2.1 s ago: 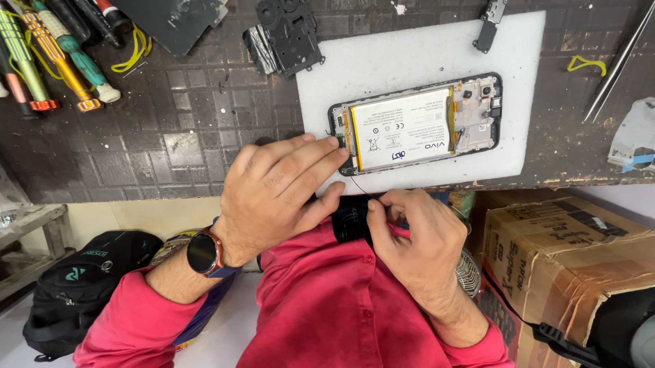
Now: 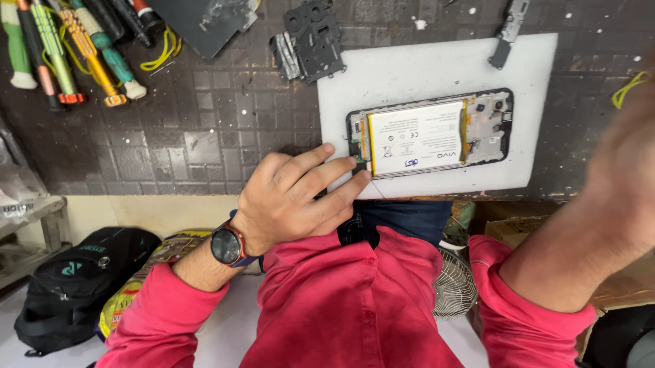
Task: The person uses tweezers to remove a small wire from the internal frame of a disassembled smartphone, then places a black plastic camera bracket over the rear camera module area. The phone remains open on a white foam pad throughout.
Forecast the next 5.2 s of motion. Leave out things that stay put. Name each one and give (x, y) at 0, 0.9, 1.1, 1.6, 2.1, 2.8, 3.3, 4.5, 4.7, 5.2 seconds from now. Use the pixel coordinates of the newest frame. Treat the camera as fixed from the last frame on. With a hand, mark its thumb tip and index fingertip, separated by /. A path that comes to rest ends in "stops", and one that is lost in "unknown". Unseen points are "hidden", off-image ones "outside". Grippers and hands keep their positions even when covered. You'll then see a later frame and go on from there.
metal tweezers: hidden (396, 95) (397, 97) (396, 99) (393, 98) (395, 97) (398, 104) (399, 209) stops
right hand: (650, 89)/outside (368, 144)/(382, 124) (365, 145)/(386, 130) (366, 147)/(388, 130) (366, 146)/(385, 129) (366, 147)/(387, 130) (366, 150)/(385, 134) (380, 196)/(389, 195) stops

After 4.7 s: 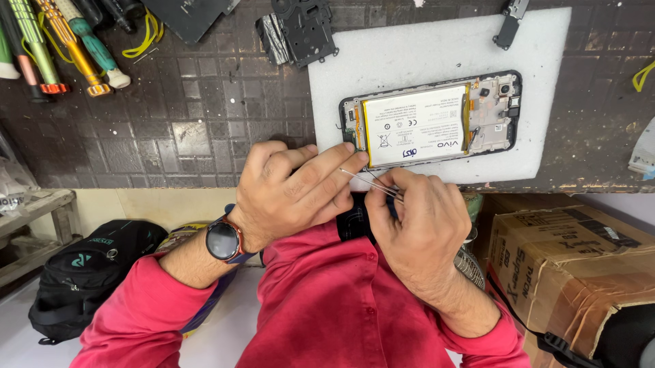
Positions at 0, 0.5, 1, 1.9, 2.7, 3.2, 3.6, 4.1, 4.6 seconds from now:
metal tweezers: (397, 195) (399, 196) (395, 197) (395, 197) (415, 195) (412, 197) (423, 190) (507, 192) (461, 208)
thin black wire: (378, 180) (380, 180) (376, 180) (376, 182) (385, 177) (383, 181) (399, 176) (422, 171) (413, 172)
left hand: (350, 178)/(359, 154) (348, 180)/(360, 156) (349, 181)/(356, 157) (340, 179)/(356, 156) (337, 179)/(356, 147) (342, 182)/(362, 172) stops
right hand: (380, 181)/(390, 181) (381, 181)/(390, 181) (378, 182)/(388, 182) (378, 182)/(386, 182) (396, 182)/(410, 179) (393, 183)/(404, 179) (403, 173)/(421, 171) (482, 198)/(483, 186) (410, 192)/(434, 186)

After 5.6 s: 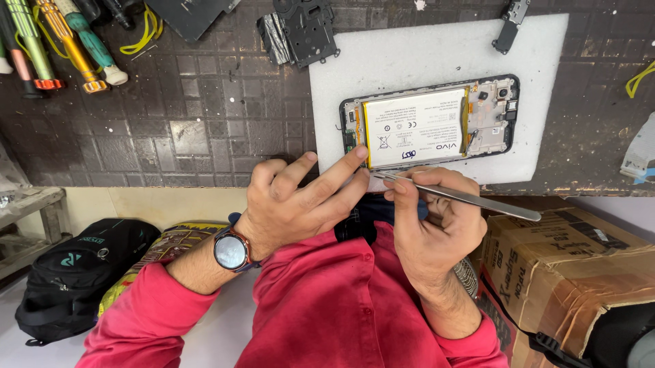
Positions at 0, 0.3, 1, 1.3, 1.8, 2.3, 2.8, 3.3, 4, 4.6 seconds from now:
metal tweezers: (457, 195) (457, 198) (459, 194) (458, 196) (463, 197) (488, 195) (523, 200) (551, 200) (542, 211) (541, 199)
thin black wire: (409, 169) (409, 168) (411, 167) (411, 167) (410, 166) (411, 165) (413, 166) (413, 166) (431, 164) (458, 157)
left hand: (347, 186)/(362, 173) (349, 182)/(361, 173) (349, 186)/(363, 172) (354, 186)/(363, 173) (350, 185)/(363, 174) (349, 183)/(363, 173) (357, 185)/(365, 172) (354, 184)/(364, 174) (395, 194)/(410, 177) (442, 168)/(451, 150)
right hand: (405, 179)/(427, 173) (403, 178)/(424, 175) (403, 177)/(426, 173) (403, 174)/(425, 170) (408, 178)/(429, 176) (431, 168)/(452, 167) (470, 160)/(487, 168) (494, 169)/(512, 175) (502, 186)/(507, 177) (495, 177)/(502, 171)

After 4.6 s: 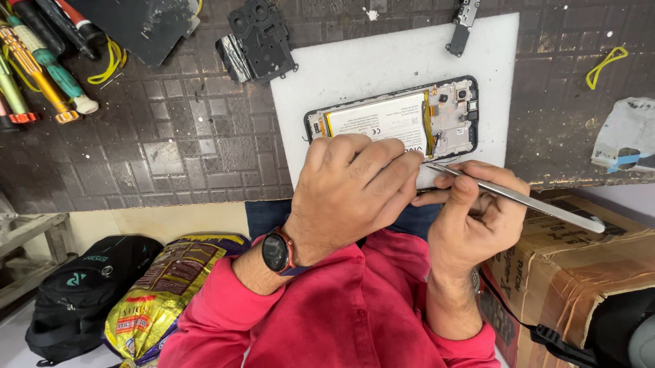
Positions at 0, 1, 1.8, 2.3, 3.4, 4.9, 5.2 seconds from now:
metal tweezers: (515, 196) (518, 200) (523, 194) (524, 194) (523, 185) (517, 187) (516, 187)
left hand: (411, 172)/(416, 154) (420, 160)/(410, 154) (421, 160)/(415, 155) (422, 158)/(416, 155) (397, 166)/(398, 162) (409, 166)/(410, 153) (408, 165)/(410, 154)

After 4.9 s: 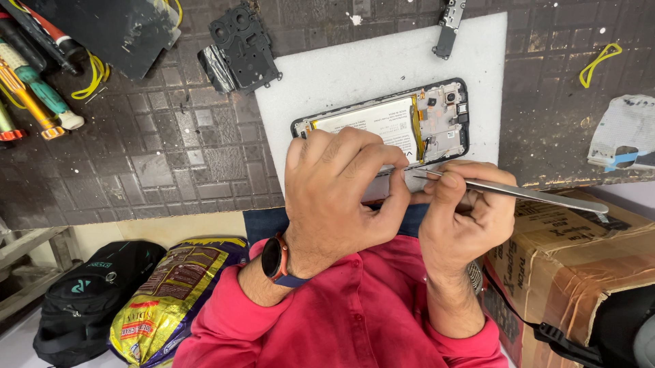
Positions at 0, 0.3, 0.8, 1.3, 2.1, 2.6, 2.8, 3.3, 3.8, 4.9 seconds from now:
metal tweezers: (510, 191) (509, 191) (510, 200) (508, 202) (490, 212) (492, 209) (492, 208) (490, 218) (528, 233) (484, 163)
right hand: (452, 172)/(460, 168) (452, 173)/(456, 174) (451, 181)/(464, 173) (454, 184)/(464, 172) (444, 183)/(463, 183) (444, 181)/(464, 180) (446, 181)/(465, 180) (444, 184)/(462, 186) (482, 209)/(490, 199) (417, 162)/(456, 159)

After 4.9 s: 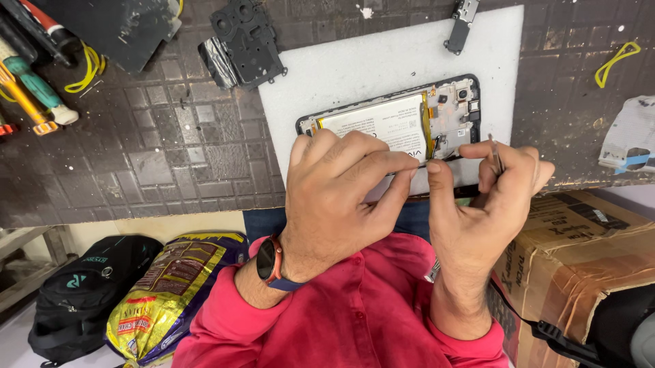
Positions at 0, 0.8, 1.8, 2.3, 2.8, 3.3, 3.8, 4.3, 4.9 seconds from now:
metal tweezers: (497, 162) (543, 170) (554, 165) (546, 163) (592, 173) (621, 166) (621, 161) (621, 162) (624, 165)
opened smartphone with white battery: (390, 128) (390, 128) (390, 128) (378, 126) (380, 126) (380, 122) (376, 123) (377, 124) (383, 127)
left hand: (406, 171)/(409, 163) (393, 257)/(365, 245) outside/(346, 314) (335, 199)/(288, 91) (333, 192)/(310, 104) (336, 186)/(312, 101) (333, 183)/(308, 99) (329, 183)/(304, 98) (331, 180)/(308, 94)
right hand: (426, 159)/(469, 156) (479, 159)/(509, 152) (515, 160)/(520, 145) (514, 159)/(521, 132) (539, 169)/(536, 169) (550, 168)/(559, 164) (555, 164)/(556, 158) (565, 165)/(560, 156) (569, 168)/(561, 159)

